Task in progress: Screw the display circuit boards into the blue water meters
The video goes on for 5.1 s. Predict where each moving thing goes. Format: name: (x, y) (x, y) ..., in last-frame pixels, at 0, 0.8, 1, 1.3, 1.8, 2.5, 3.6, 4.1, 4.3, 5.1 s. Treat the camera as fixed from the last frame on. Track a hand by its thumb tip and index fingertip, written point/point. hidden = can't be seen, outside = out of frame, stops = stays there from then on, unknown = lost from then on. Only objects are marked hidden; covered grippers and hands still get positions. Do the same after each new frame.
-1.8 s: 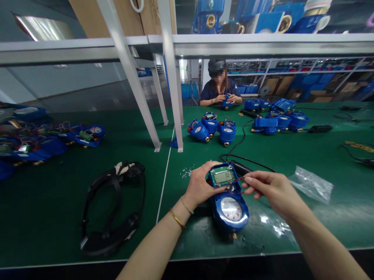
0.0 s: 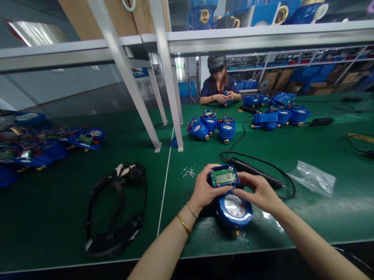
blue water meter: (231, 199) (230, 202) (231, 201) (229, 200) (227, 203) (225, 203) (224, 199) (228, 202) (228, 202) (231, 203)
green display circuit board: (224, 177) (223, 184) (226, 183) (230, 181) (227, 184) (224, 182) (222, 177) (227, 180) (227, 180) (231, 181)
left hand: (233, 189)/(222, 169) (226, 201)/(224, 174) (230, 198)/(226, 172) (233, 196)/(228, 171) (228, 196)/(227, 173) (225, 194)/(223, 171) (224, 188)/(221, 172) (229, 191)/(225, 174) (229, 191)/(226, 174) (234, 195)/(230, 175)
right hand: (231, 190)/(228, 180) (235, 186)/(230, 190) (234, 186)/(227, 185) (233, 185)/(226, 182) (233, 190)/(226, 181) (231, 189)/(223, 186) (228, 185)/(221, 185) (232, 187)/(233, 180) (233, 187)/(229, 185) (251, 187)/(246, 185)

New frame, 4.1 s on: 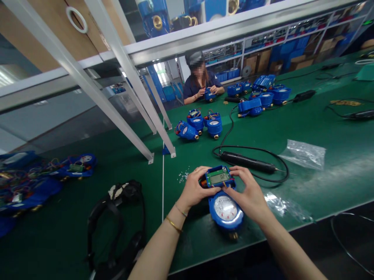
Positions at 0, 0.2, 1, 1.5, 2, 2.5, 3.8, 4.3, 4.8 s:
blue water meter: (223, 201) (223, 200) (226, 201) (225, 201) (226, 203) (228, 201) (234, 201) (229, 203) (229, 202)
green display circuit board: (219, 178) (219, 178) (222, 179) (223, 179) (224, 181) (224, 178) (229, 177) (224, 180) (223, 180)
left hand: (222, 190)/(216, 173) (222, 190)/(217, 172) (227, 192)/(221, 173) (227, 193)/(221, 173) (229, 195)/(223, 172) (226, 191)/(221, 166) (230, 186)/(224, 174) (222, 189)/(218, 175) (226, 193)/(216, 172)
right hand: (224, 185)/(225, 177) (225, 185)/(222, 183) (240, 181)/(236, 180) (234, 188)/(232, 177) (232, 188)/(236, 177) (233, 185)/(236, 176) (236, 186)/(244, 178) (230, 187)/(237, 179) (232, 186)/(239, 180)

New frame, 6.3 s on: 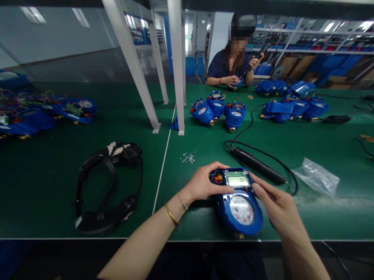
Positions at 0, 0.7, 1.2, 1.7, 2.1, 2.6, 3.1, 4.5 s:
right hand: (252, 186)/(248, 175) (251, 188)/(248, 190) (252, 188)/(248, 191) (255, 186)/(252, 187) (249, 186)/(247, 190) (255, 188)/(250, 189) (251, 186)/(248, 189) (253, 186)/(245, 189)

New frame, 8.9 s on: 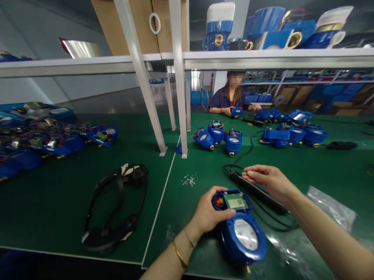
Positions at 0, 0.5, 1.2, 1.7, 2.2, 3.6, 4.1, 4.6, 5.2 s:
blue water meter: (240, 226) (239, 225) (234, 221) (234, 220) (234, 220) (234, 222) (236, 221) stops
right hand: (247, 173)/(244, 170) (241, 180)/(241, 180) (242, 178)/(245, 181) (238, 181)/(242, 183) (228, 182)/(232, 184) (218, 188)/(228, 194) (270, 192)/(275, 190) (259, 217)/(256, 217) (255, 215)/(252, 213)

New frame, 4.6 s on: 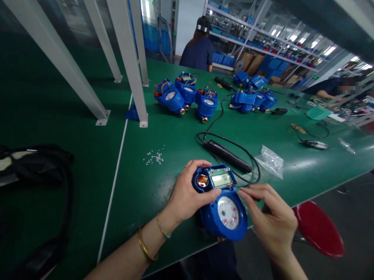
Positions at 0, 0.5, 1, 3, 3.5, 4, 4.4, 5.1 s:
black electric screwdriver: (229, 156) (229, 156) (229, 156) hidden (265, 111) outside (277, 196) (248, 200)
left hand: (219, 191)/(210, 167) (220, 192)/(211, 168) (221, 193)/(211, 170) (223, 197)/(210, 172) (222, 196)/(209, 171) (222, 191)/(212, 168) (225, 187)/(218, 169) (227, 188)/(217, 176)
right hand: (243, 194)/(242, 195) (239, 192)/(236, 191) (238, 199)/(231, 191) unknown

